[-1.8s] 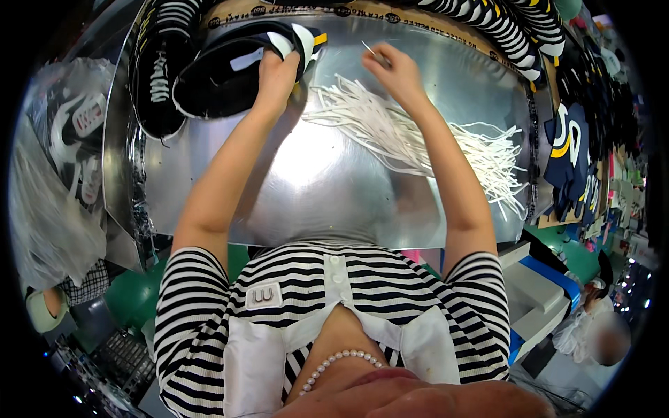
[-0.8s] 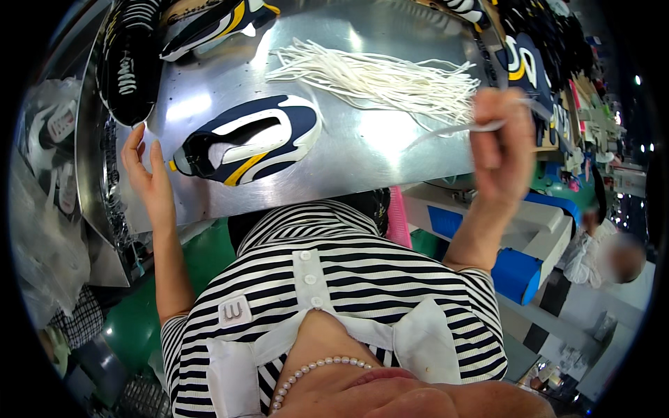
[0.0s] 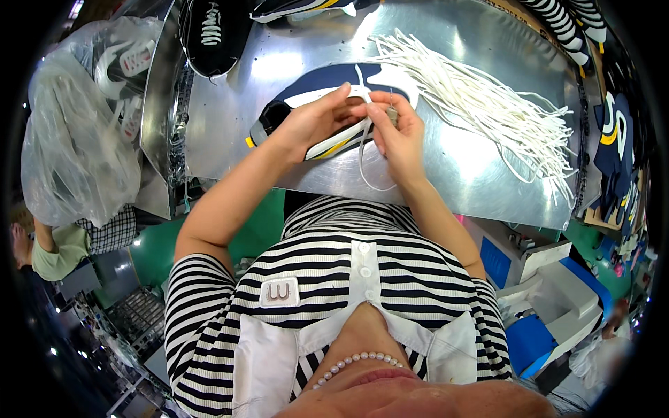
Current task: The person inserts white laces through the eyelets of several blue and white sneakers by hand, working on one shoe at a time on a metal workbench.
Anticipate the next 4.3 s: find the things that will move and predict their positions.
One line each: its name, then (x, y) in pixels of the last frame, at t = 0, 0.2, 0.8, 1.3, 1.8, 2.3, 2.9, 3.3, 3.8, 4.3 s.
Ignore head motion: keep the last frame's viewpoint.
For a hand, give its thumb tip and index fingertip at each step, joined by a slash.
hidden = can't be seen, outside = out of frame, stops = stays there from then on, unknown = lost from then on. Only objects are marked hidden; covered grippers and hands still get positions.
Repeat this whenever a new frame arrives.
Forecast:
navy and white sneaker upper: (332, 104) (332, 97) (336, 112) (331, 118) (332, 114) (329, 115) (331, 117) (329, 118) (330, 115) (320, 128)
white shoelace: (365, 141) (367, 133) (364, 157) (365, 158) (361, 163) (360, 165) (356, 163) (360, 168) (361, 164) (360, 170)
small lacing awl: (392, 115) (393, 131) (397, 144) (387, 134) (377, 124) (387, 135) (389, 127) (380, 128) (389, 124) hidden
left hand: (345, 83)/(366, 98) (346, 86)/(365, 102) (354, 110)/(362, 112) (362, 129)/(368, 132) (350, 117)/(358, 117) (343, 113)/(355, 122) (347, 119)/(358, 120) (355, 119)/(357, 121) (358, 116)/(359, 122) (357, 137)/(359, 124)
right hand: (371, 107)/(366, 100) (373, 125)/(367, 118) (379, 142)/(386, 133) (381, 124)/(387, 117) (376, 129)/(386, 121) (365, 135)/(377, 120) (362, 131)/(373, 113) (359, 131)/(373, 111) (376, 125)/(385, 119) (374, 124)/(383, 118)

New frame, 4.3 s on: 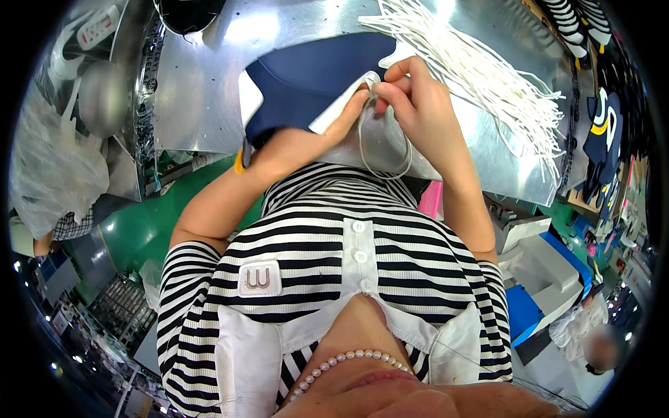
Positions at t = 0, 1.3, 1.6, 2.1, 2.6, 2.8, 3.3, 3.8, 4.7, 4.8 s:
navy and white sneaker upper: (318, 88) (320, 38) (289, 20) (326, 63) (331, 65) (333, 66) (329, 65) (312, 82) (320, 77) (317, 67)
white shoelace: (362, 136) (351, 95) (349, 71) (390, 82) (374, 53) (375, 55) (374, 54) (364, 68) (361, 73) (367, 87)
small lacing awl: hidden (388, 79) (385, 125) (425, 103) (403, 34) (409, 33) (393, 56) (377, 80) (401, 66) (404, 64)
left hand: (361, 99)/(362, 85) (340, 72)/(339, 59) (296, 33)/(291, 12) (337, 85)/(335, 72) (366, 74)/(349, 68) (365, 67)/(348, 65) (359, 70)/(341, 68) (354, 68)/(337, 73) (346, 88)/(357, 79) (329, 93)/(344, 81)
right hand: (379, 86)/(388, 81) (357, 75)/(359, 74) (354, 134)/(362, 132) (404, 106)/(397, 100) (379, 30)/(377, 26) (385, 25)/(382, 20) (392, 21)/(392, 12) (380, 87)/(382, 83) (357, 88)/(369, 80) (368, 107)/(381, 97)

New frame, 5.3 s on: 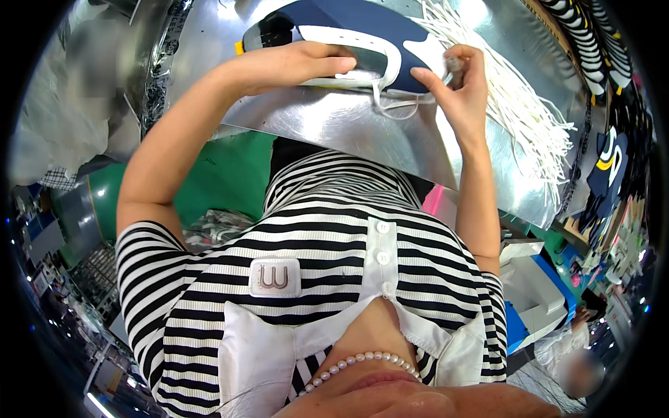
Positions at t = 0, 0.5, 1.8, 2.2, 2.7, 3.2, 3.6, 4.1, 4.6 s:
navy and white sneaker upper: (345, 47) (365, 54) (406, 75) (384, 56) (384, 58) (388, 61) (382, 59) (399, 64) (375, 47)
white shoelace: (383, 104) (389, 101) (258, 27) (394, 50) (394, 52) (393, 54) (367, 32) (440, 107) (417, 81)
small lacing awl: (455, 67) (455, 74) (484, 108) (470, 84) (449, 77) (453, 85) (454, 67) (488, 76) (443, 64)
left hand: (352, 68)/(352, 67) (367, 50)/(364, 47) (130, 1)/(126, 6) (378, 36)/(373, 35) (386, 43)/(380, 44) (387, 46)/(381, 46) outside (432, 60)/(427, 60) (378, 55)/(365, 49)
right hand: (414, 71)/(446, 57) (423, 66)/(443, 62) (468, 105)/(473, 102) (443, 78)/(465, 75) (433, 70)/(426, 77) (431, 78)/(427, 82) (442, 60)/(444, 62) (477, 67)/(462, 63) (422, 57)/(422, 49)

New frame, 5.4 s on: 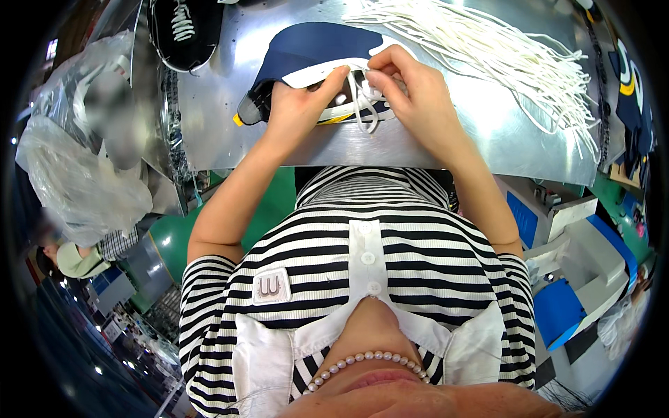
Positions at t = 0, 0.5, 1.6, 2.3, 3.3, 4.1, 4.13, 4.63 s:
navy and white sneaker upper: (319, 73) (321, 80) (322, 76) (331, 82) stops
white shoelace: (363, 99) (371, 109) (235, 61) (358, 84) (356, 114) (367, 79) stops
small lacing awl: (397, 79) hidden hidden (374, 105) (372, 120) (385, 111) (382, 114) hidden
left hand: (345, 76)/(343, 73) (348, 93)/(352, 87) (108, 121)/(101, 96) (339, 103)/(328, 97) (328, 95)/(331, 82) (348, 105)/(338, 90) (349, 104)/(338, 90) (353, 117)/(349, 102)
right hand: (368, 76)/(375, 67) (362, 84)/(367, 78) (368, 34)/(372, 29) (365, 117)/(369, 103) (356, 134)/(345, 140) (369, 114)/(380, 100) (369, 116)/(380, 104) (366, 109)/(375, 108)

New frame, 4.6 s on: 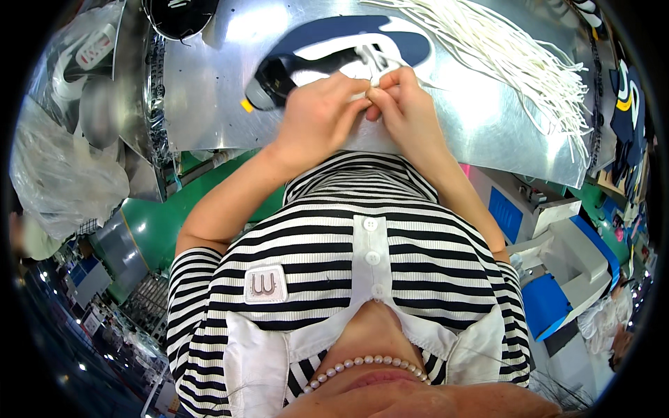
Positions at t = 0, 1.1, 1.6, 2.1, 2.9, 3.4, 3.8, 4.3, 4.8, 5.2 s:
navy and white sneaker upper: (340, 57) (346, 67) (327, 73) (332, 81) (327, 66) (347, 66) (348, 62) (349, 62) (357, 60) (339, 17)
white shoelace: (378, 65) (386, 61) (363, 83) (365, 94) (362, 93) (376, 72) (373, 63) (373, 63) (394, 78) (380, 74)
small lacing awl: hidden hidden (383, 46) (405, 83) (408, 59) (410, 46) (406, 35) (398, 34) (429, 96) (426, 81)
left hand: (360, 98)/(358, 82) (349, 112)/(347, 86) (349, 68)/(333, 52) (350, 80)/(340, 67) (348, 86)/(351, 53) (348, 61)/(349, 42) (351, 50)/(327, 13) (347, 45)/(343, 9) (370, 98)/(369, 76) (357, 42)/(354, 26)
right hand: (373, 92)/(382, 91) outside (357, 53)/(354, 50) (382, 84)/(388, 72) (362, 66)/(371, 56) (400, 48)/(403, 41) (397, 40)/(401, 36) (392, 42)/(398, 36) (416, 99)/(427, 86) (393, 148)/(384, 138)

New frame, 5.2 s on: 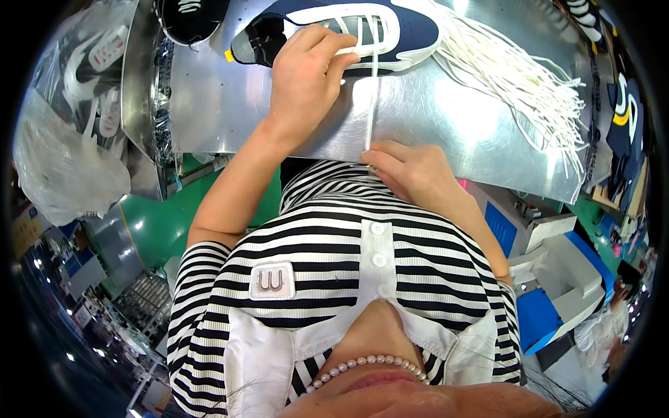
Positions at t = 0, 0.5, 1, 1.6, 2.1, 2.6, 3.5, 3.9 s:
navy and white sneaker upper: (337, 33) (348, 33) (345, 60) (347, 62) (348, 61) (337, 68) (327, 64) (345, 73)
white shoelace: (374, 89) (389, 55) (386, 56) (386, 58) (381, 62) (367, 62) (358, 99) (411, 69)
small lacing awl: (418, 96) (413, 75) (412, 67) (404, 83) (397, 95) (390, 85) (374, 65) hidden
left hand: (353, 58)/(350, 42) (372, 69)/(373, 52) (362, 71)/(360, 64) (370, 86)/(361, 64) (371, 88)/(361, 74) (363, 96)/(358, 83) (348, 98)/(349, 91) (358, 108)/(362, 95)
right hand: (384, 161)/(375, 151) (387, 76)/(386, 75) (390, 66)/(394, 58) (401, 69)/(412, 56) (391, 94)/(400, 91) (369, 84)/(383, 76) (360, 78)/(357, 64) outside

